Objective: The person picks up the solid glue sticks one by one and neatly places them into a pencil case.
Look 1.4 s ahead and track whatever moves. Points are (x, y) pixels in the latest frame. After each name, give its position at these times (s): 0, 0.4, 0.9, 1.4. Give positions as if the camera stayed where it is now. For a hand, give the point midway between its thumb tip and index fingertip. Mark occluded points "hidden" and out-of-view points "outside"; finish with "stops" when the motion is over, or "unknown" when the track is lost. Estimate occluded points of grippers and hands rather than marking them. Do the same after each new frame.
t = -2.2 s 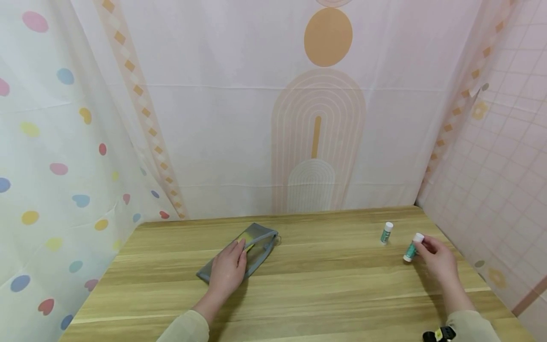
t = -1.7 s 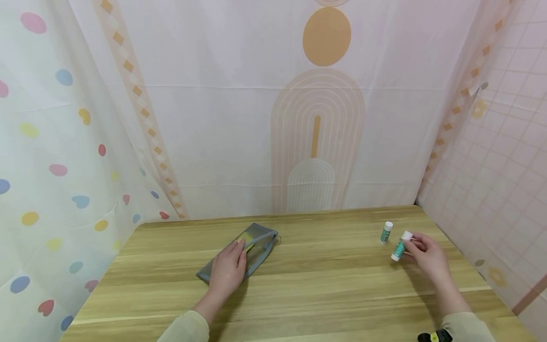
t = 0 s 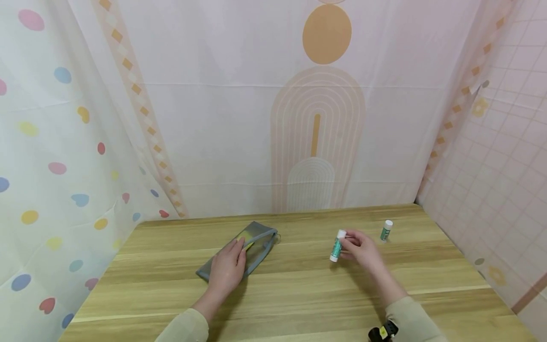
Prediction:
green and white glue stick: (338, 246) (320, 246) (301, 251) (287, 255)
right hand: (328, 236) (311, 236) (292, 241) (278, 244)

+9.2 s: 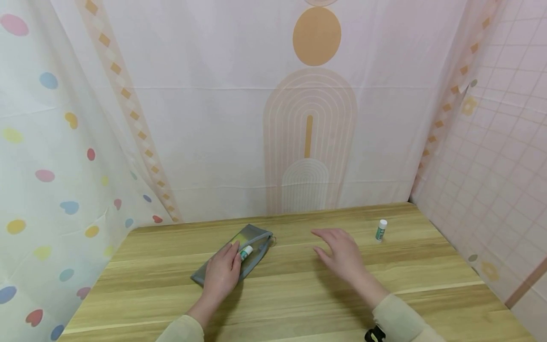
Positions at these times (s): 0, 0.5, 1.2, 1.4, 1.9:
right hand: (300, 239) (320, 239) (353, 228) (360, 226) (372, 224)

